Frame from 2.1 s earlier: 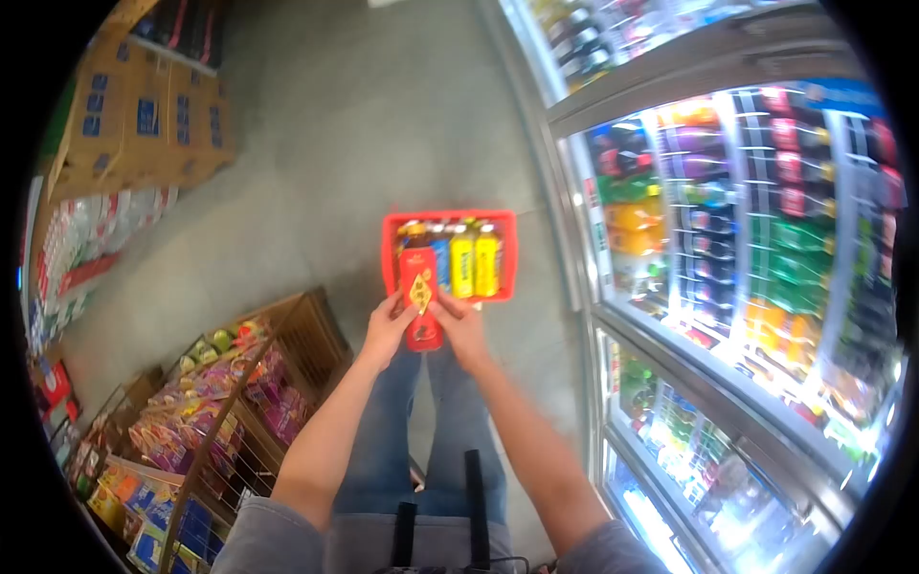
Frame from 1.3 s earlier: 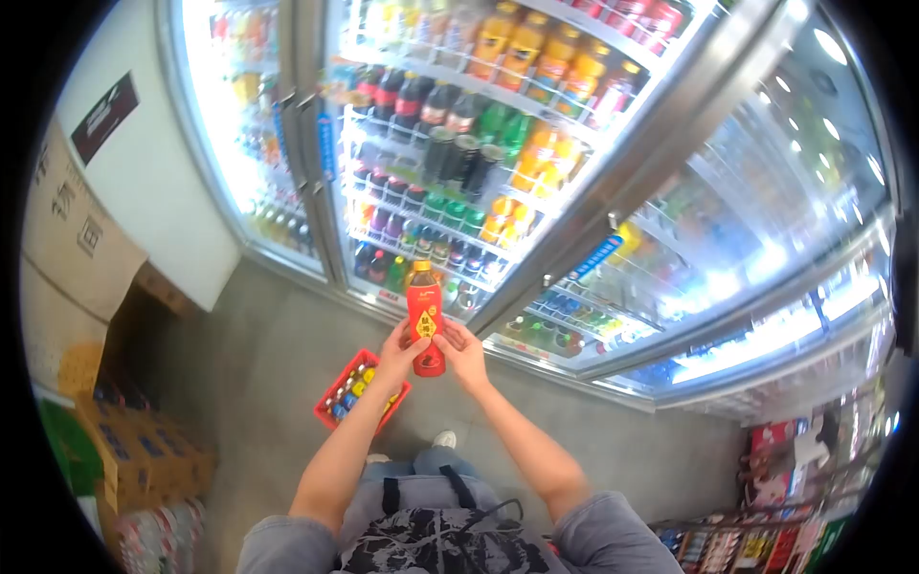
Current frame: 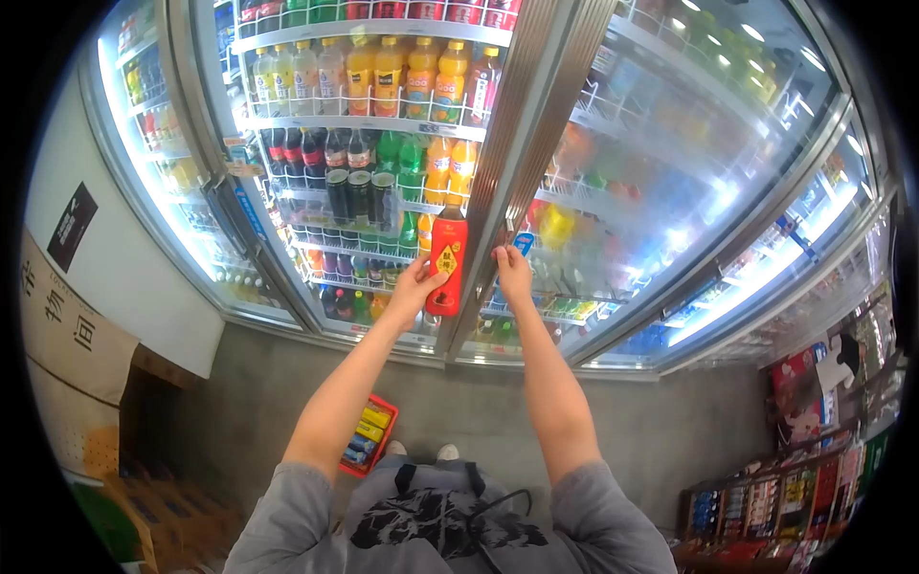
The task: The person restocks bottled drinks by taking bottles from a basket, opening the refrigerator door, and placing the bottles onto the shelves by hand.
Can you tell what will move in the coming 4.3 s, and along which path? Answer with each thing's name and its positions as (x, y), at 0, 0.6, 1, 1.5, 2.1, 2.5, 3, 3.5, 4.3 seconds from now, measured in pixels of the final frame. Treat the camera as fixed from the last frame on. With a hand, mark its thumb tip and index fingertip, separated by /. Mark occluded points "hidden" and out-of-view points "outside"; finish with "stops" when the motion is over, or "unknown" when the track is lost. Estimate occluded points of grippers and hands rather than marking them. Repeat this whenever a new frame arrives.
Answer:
red-labeled drink bottle: (447, 260) (532, 278) (580, 290) (560, 272) (574, 274) (571, 250) (554, 220) (551, 217) (546, 216)
glass refrigerator door: (661, 208) (663, 288) (748, 367) stops
left hand: (444, 276)/(436, 255) (525, 293)/(524, 271) (574, 302)/(573, 280) (557, 280)/(555, 262) (570, 282)/(567, 262) (560, 258)/(562, 235) (549, 224)/(551, 203) (545, 220)/(546, 201) (542, 221)/(540, 208)
right hand: (501, 251)/(497, 255) (554, 405)/(557, 404) (569, 458)/(570, 473) (567, 286)/(576, 277) (571, 288)/(577, 276) (564, 259)/(574, 248) (556, 223)/(566, 207) (553, 222)/(563, 204) (548, 222)/(558, 209)

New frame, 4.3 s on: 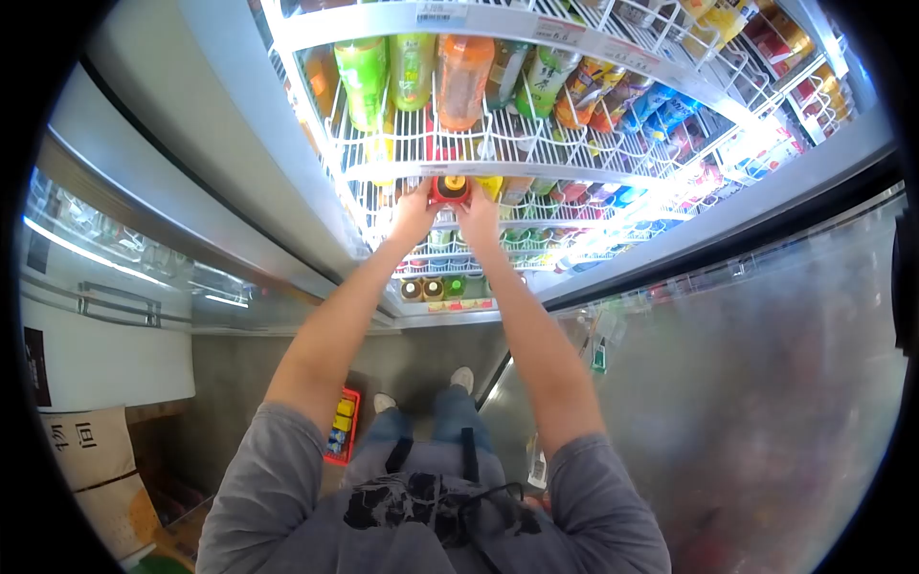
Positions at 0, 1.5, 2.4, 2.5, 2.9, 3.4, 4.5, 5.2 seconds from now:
left hand: (442, 203)/(436, 181) (438, 320)/(427, 296) (318, 465)/(314, 459) (328, 469)/(324, 464) (341, 462)/(340, 458) (340, 440)/(338, 438) (325, 442)/(321, 447) (328, 446)/(328, 449)
right hand: (451, 203)/(465, 178) (470, 304)/(467, 295) (312, 440)/(314, 437) (316, 446)/(318, 442) (320, 430)/(323, 425) (327, 416)/(329, 413) (324, 427)/(323, 424) (324, 443)/(325, 438)

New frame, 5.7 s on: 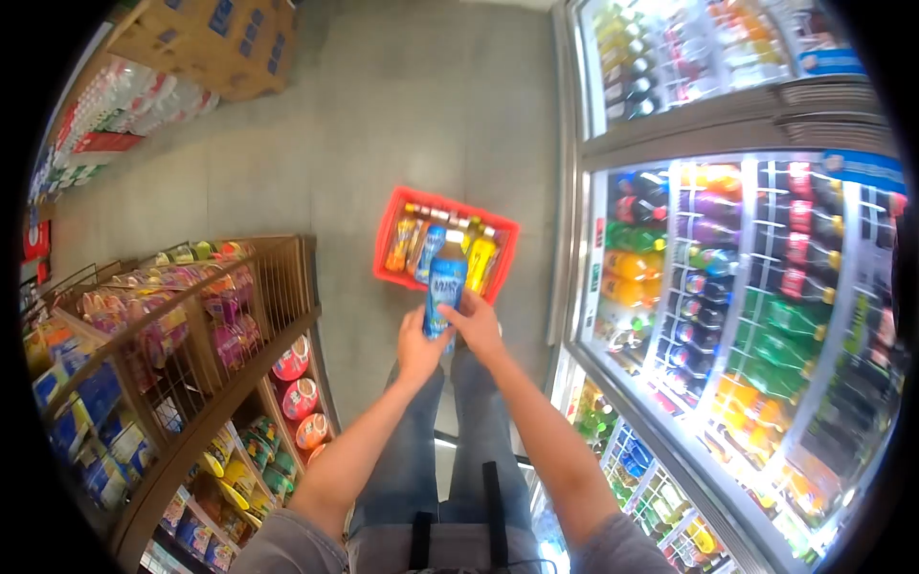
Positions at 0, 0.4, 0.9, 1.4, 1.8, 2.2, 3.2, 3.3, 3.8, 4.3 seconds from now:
blue-labeled iced tea bottle: (444, 287) (489, 335) (651, 344) (762, 368) (789, 386) (805, 423) outside outside outside outside
left hand: (451, 329)/(430, 307) (464, 401)/(461, 368) (537, 444)/(528, 361) (773, 470)/(761, 350) (795, 476)/(794, 371) (805, 479)/(822, 404) unknown
right hand: (442, 309)/(449, 291) (493, 372)/(504, 330) (704, 444)/(689, 340) (801, 477)/(807, 373) (812, 469)/(817, 386) (811, 484)/(825, 426) outside outside outside outside

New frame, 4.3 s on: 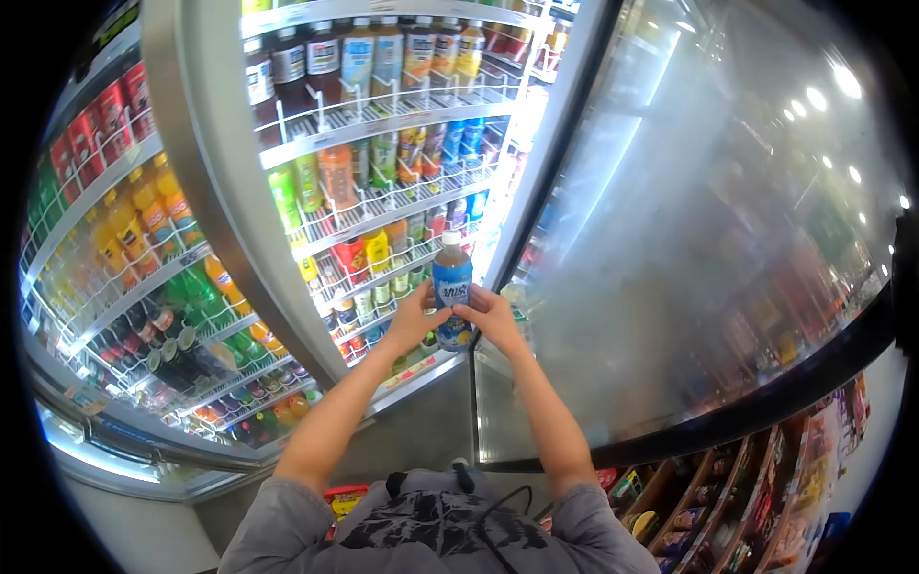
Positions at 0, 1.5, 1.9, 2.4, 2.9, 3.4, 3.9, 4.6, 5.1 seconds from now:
blue-labeled iced tea bottle: (452, 293) (486, 141) (489, 135) (468, 141) stops
left hand: (449, 312)/(438, 278) (484, 153)/(477, 130) (482, 141)/(478, 127) (469, 147)/(461, 135) (464, 149)/(458, 142) (465, 157)/(455, 143) (468, 188)/(460, 174) (373, 336)/(362, 320) (243, 454)/(234, 444)
right hand: (457, 309)/(459, 283) (493, 152)/(501, 137) (491, 143)/(499, 129) (482, 148)/(489, 131) (476, 151)/(484, 139) (485, 156)/(489, 145) (477, 175)/(481, 166) (382, 321)/(384, 302) (253, 438)/(248, 423)

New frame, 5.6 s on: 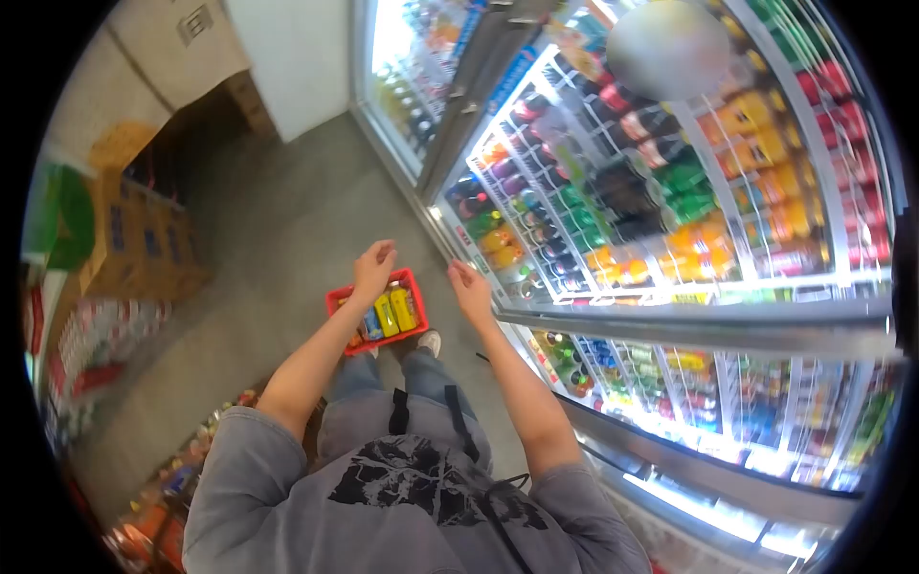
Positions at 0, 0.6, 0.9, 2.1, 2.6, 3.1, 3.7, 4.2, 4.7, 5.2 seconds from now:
glass refrigerator door: (682, 495) (682, 495) (682, 495) (682, 495) (682, 495) (682, 495) (757, 447) (752, 460) (709, 457) (677, 520)
blue-labeled iced tea bottle: (370, 323) (370, 323) (370, 323) (368, 316) (416, 277) (571, 293) (679, 333) (679, 344) (695, 383) (687, 479)
left hand: (394, 256)/(391, 247) (354, 315)/(350, 312) (352, 313)/(349, 312) (367, 309)/(361, 308) (411, 282)/(399, 268) (584, 331)/(580, 295) (689, 377)/(692, 342) (685, 382)/(695, 345) (697, 419)/(710, 385) (676, 510)/(695, 487)
right hand: (452, 276)/(455, 268) (391, 305)/(394, 302) (379, 303)/(383, 300) (371, 309)/(373, 304) (418, 284)/(424, 272) (585, 332)/(594, 313) (703, 384)/(699, 383) (709, 381)/(685, 373) (654, 471)/(635, 460) (660, 549)/(669, 548)

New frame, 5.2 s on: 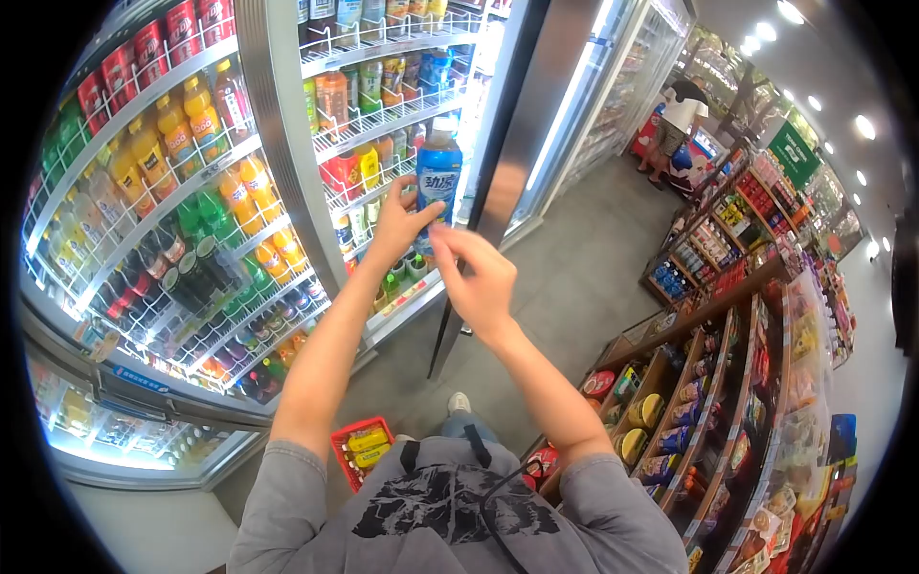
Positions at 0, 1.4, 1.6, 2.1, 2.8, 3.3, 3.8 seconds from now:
glass refrigerator door: (510, 165) (643, 157) stops
blue-labeled iced tea bottle: (437, 181) (483, 119) (487, 95) (487, 66) (467, 49) stops
left hand: (441, 206)/(422, 183) (486, 135)/(471, 117) (489, 109)/(476, 98) (488, 80)/(473, 69) (466, 60)/(459, 47) stops
right hand: (439, 250)/(439, 237) (519, 136)/(525, 131) (495, 114)/(500, 105) (488, 81)/(490, 71) (469, 64)/(474, 54) (465, 67)/(471, 60) (462, 71)/(473, 60)

